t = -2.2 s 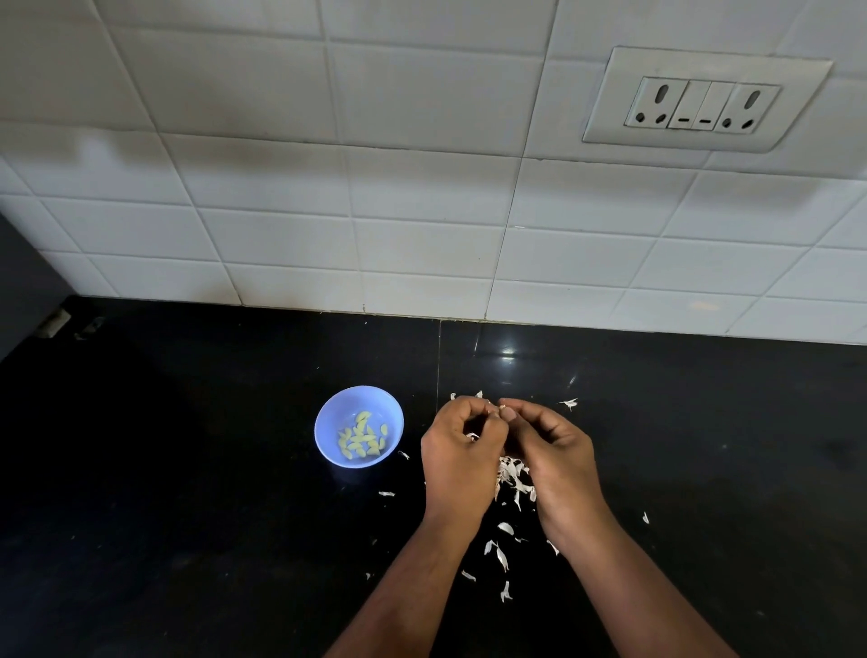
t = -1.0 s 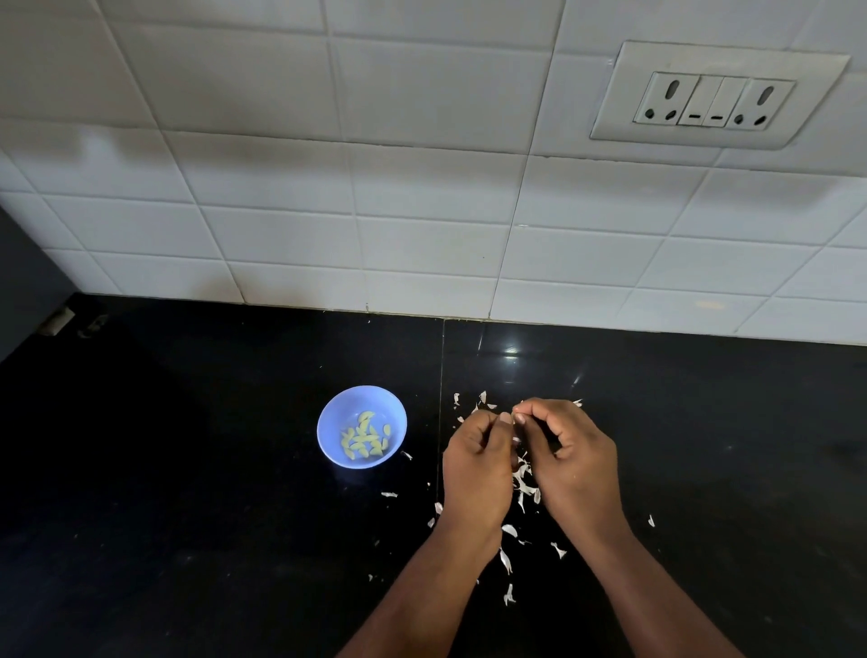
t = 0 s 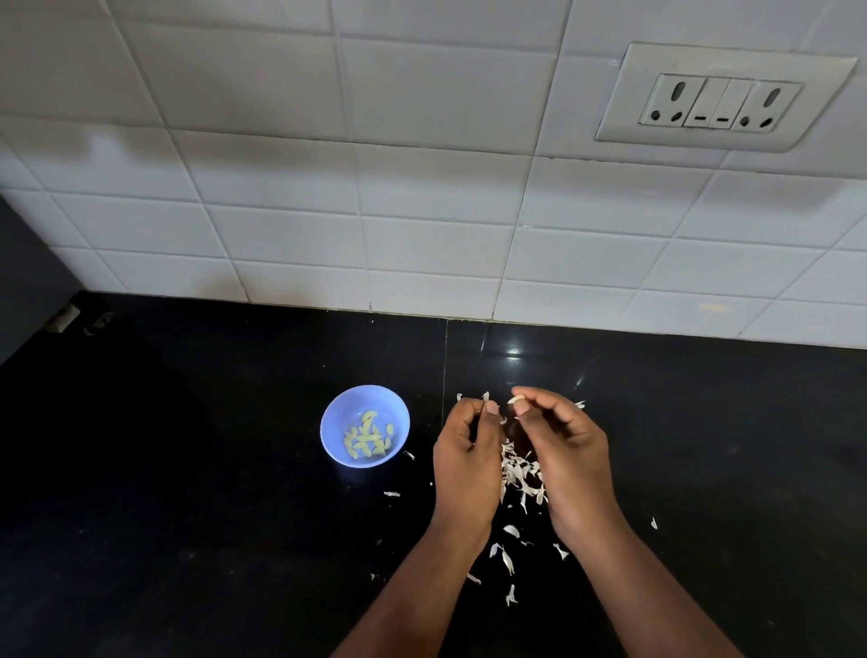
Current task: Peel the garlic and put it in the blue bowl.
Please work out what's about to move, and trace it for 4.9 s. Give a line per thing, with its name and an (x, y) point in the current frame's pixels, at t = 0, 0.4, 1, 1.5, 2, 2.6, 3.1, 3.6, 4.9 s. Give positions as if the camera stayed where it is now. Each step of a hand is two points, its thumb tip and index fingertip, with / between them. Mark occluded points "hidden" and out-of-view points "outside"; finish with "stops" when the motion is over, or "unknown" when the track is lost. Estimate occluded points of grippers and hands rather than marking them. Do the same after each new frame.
small garlic clove: (516, 400) (533, 405) (525, 411) (498, 409) (493, 415) (492, 431) (471, 456) (449, 449) (446, 450)
left hand: (491, 406)/(504, 427) (488, 432)/(496, 438) (500, 415)/(500, 414) (496, 412)/(503, 412) (493, 411)/(496, 422) (492, 427)/(499, 437) (469, 458)/(464, 460) (450, 450)/(451, 451) (432, 491)/(442, 490)
right hand: (520, 407)/(518, 393) (533, 413)/(528, 398) (530, 415)/(520, 403) (536, 416)/(525, 394) (537, 426)/(527, 396) (509, 442)/(492, 423) (479, 460)/(468, 450) (458, 449)/(445, 441) (448, 454)/(443, 450)

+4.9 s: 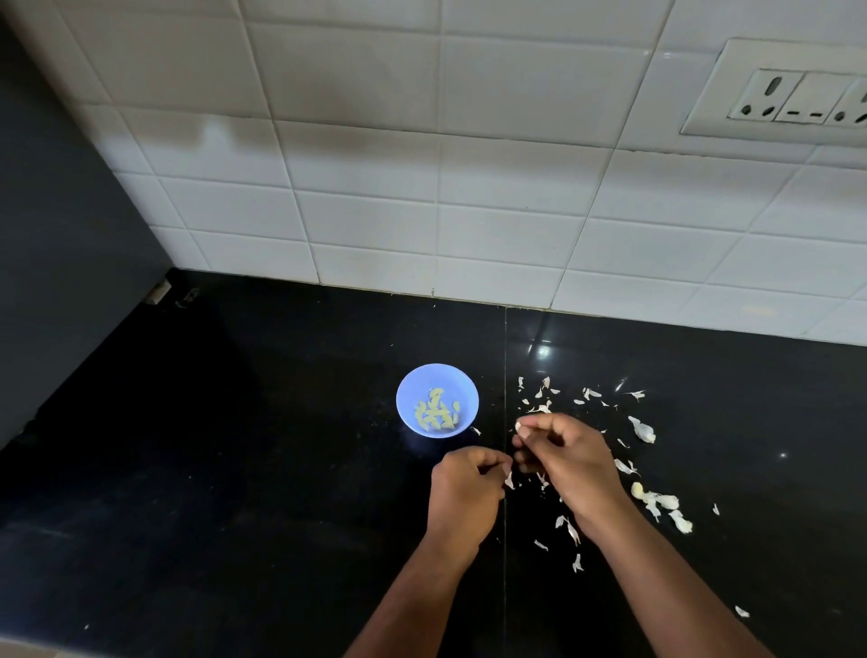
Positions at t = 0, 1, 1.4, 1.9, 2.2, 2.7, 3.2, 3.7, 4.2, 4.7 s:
garlic clove: hidden hidden hidden hidden (627, 429) (627, 423) (605, 425) (619, 421) (600, 414) (579, 406)
left hand: (504, 463)/(515, 462) (543, 360)/(586, 382) (607, 404)/(589, 384) (583, 418)/(585, 459) (622, 427)/(622, 435) (625, 416)/(624, 432) (598, 419)/(606, 433) (582, 465)/(604, 464) (553, 408)/(559, 412) (577, 407)/(581, 416)
right hand: (520, 430)/(515, 426) (570, 400)/(551, 390) (665, 353)/(642, 343) (635, 484)/(635, 482) (629, 428)/(621, 435) (624, 417)/(614, 419) (607, 422)/(600, 417) (623, 423)/(617, 414) (598, 415)/(597, 414) (585, 407)/(576, 408)

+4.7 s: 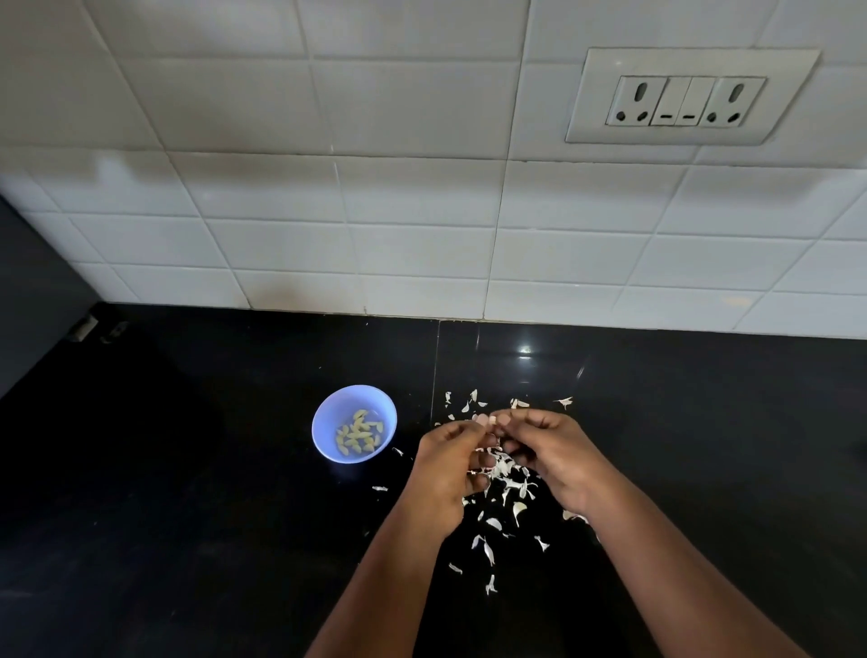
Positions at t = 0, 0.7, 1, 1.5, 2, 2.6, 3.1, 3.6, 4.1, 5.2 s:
garlic clove: (492, 421) (495, 427) (518, 417) (511, 434) (511, 431) (504, 427) (494, 420) (504, 419) (488, 422) (500, 428)
left hand: (488, 422)/(494, 431) (487, 434)/(495, 436) (476, 452)/(488, 470) (505, 428)/(512, 444) (505, 430)/(513, 432) (502, 427)/(509, 431) (494, 428)/(497, 428) (498, 425)/(507, 425) (482, 415)/(493, 429) (492, 422)/(509, 435)
right hand: (499, 421)/(490, 423) (500, 430)/(493, 422) (519, 424)/(512, 418) (519, 447)/(513, 434) (521, 427)/(512, 425) (515, 428)/(509, 423) (504, 423)/(499, 423) (516, 416)/(508, 421) (530, 417)/(518, 416) (506, 430)/(507, 448)

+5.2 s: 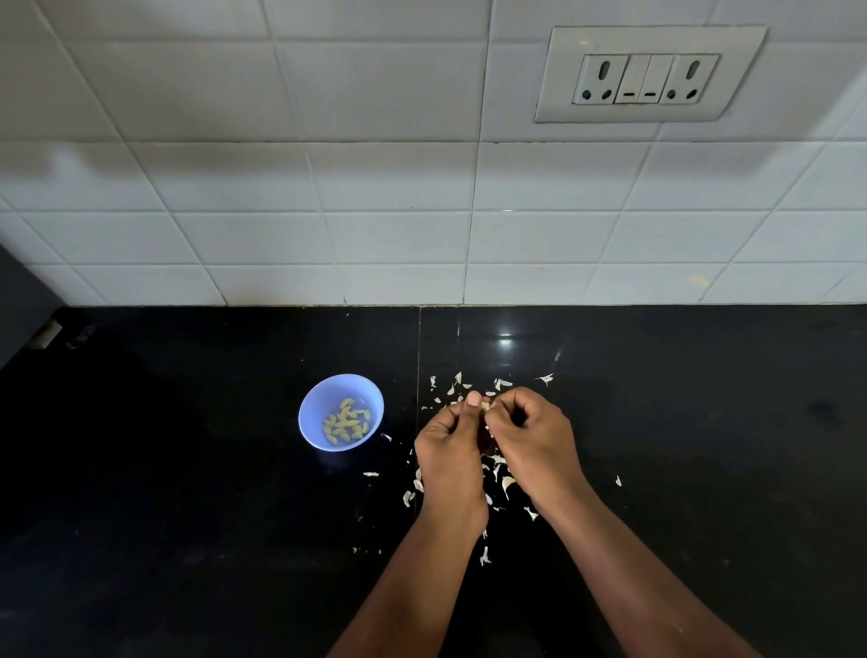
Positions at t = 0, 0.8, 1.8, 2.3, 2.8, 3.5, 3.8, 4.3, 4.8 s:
garlic clove: hidden hidden hidden hidden hidden hidden (465, 396) (478, 409) (479, 417)
left hand: (477, 399)/(494, 411) (481, 391)/(499, 401) (360, 389)/(366, 378) (370, 400)/(379, 385) (480, 445)/(465, 462) (451, 405)/(447, 412) (461, 403)/(464, 407) (478, 416)/(478, 416) (477, 418)/(477, 425)
right hand: (491, 406)/(493, 423) (494, 394)/(499, 415) (505, 396)/(502, 401) (505, 450)/(512, 448) (507, 449)/(504, 451) (492, 405)/(483, 406) (473, 396)/(465, 389) (486, 411)/(478, 415) (481, 418)/(471, 433)

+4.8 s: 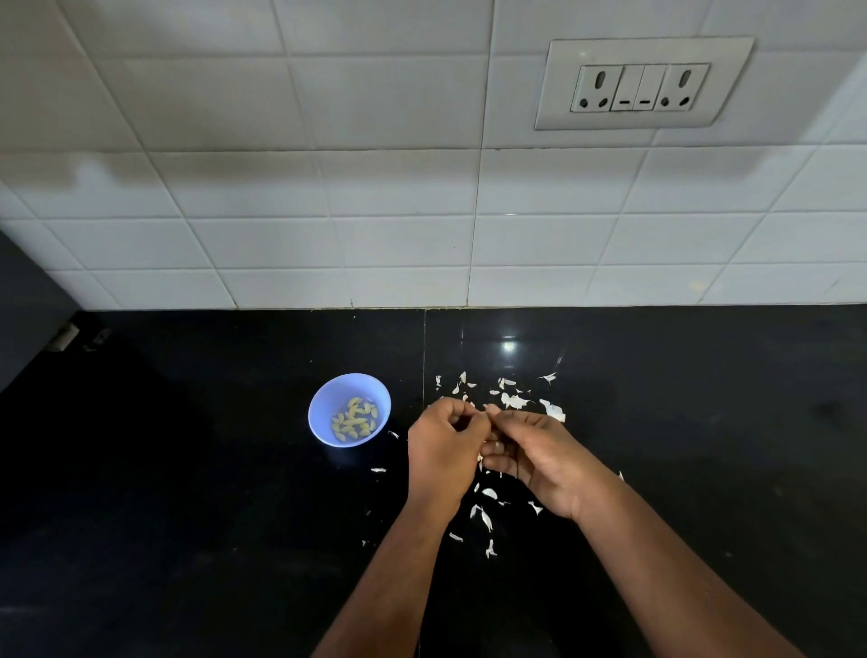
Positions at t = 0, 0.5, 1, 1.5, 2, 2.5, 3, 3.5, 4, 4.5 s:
garlic clove: (484, 412) (497, 396) (493, 396) (491, 394) (465, 389) (469, 393) (472, 385) (473, 394) (473, 404) (472, 407)
left hand: (481, 414)/(482, 420) (487, 416)/(490, 422) (485, 403)/(490, 404) (483, 406)/(499, 413) (466, 406)/(471, 407) (459, 395)/(459, 419) (456, 397)/(467, 412) (458, 414)/(450, 430) (469, 399)/(471, 417) (465, 405)/(473, 413)
right hand: (485, 413)/(476, 428) (500, 399)/(491, 399) (497, 400)/(489, 402) (496, 399)/(490, 410) (517, 381)/(513, 384) (503, 392)/(488, 392) (474, 379)/(460, 389) (475, 390)/(469, 401) (475, 395)/(467, 413) (478, 398)/(470, 420)

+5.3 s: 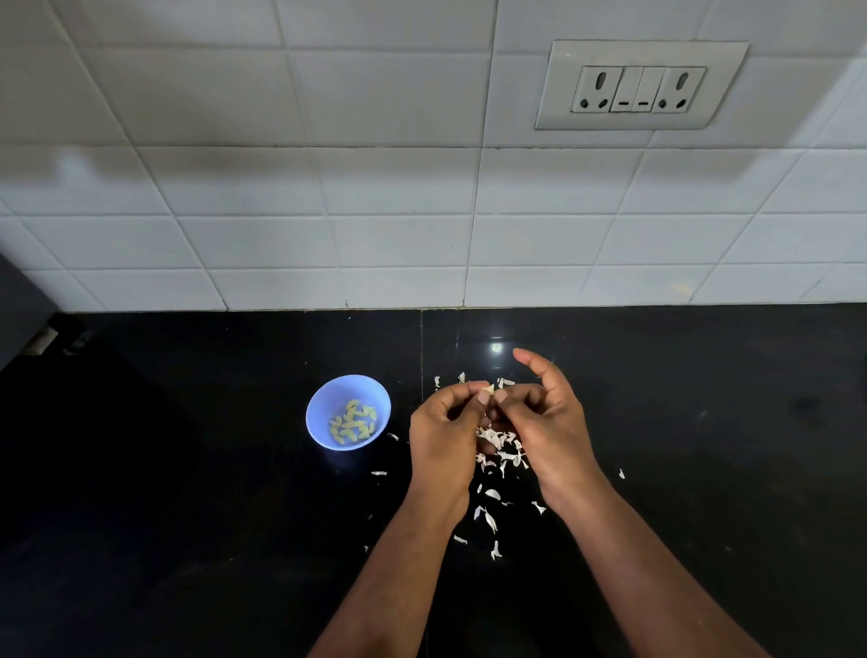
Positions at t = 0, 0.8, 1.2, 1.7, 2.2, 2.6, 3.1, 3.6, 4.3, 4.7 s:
garlic clove: (490, 389) (505, 396) (502, 392) (508, 394) (507, 389) (495, 391) (513, 391) (506, 394) (489, 389) (507, 389)
left hand: (484, 396)/(488, 388) (495, 399)/(504, 400) (482, 398)/(490, 401) (491, 407)/(486, 408) (501, 395)/(507, 391) (491, 386)/(490, 400) (504, 419)/(482, 442) (496, 392)/(502, 390) (490, 393)/(496, 404) (480, 387)/(491, 392)
right hand: (500, 392)/(516, 353) (509, 399)/(505, 390) (510, 399)/(511, 395) (512, 397)/(515, 394) (508, 394)/(504, 387) (499, 397)/(487, 395) (516, 398)/(513, 388) (509, 402)/(507, 387) (498, 401)/(486, 387) (508, 395)/(507, 375)

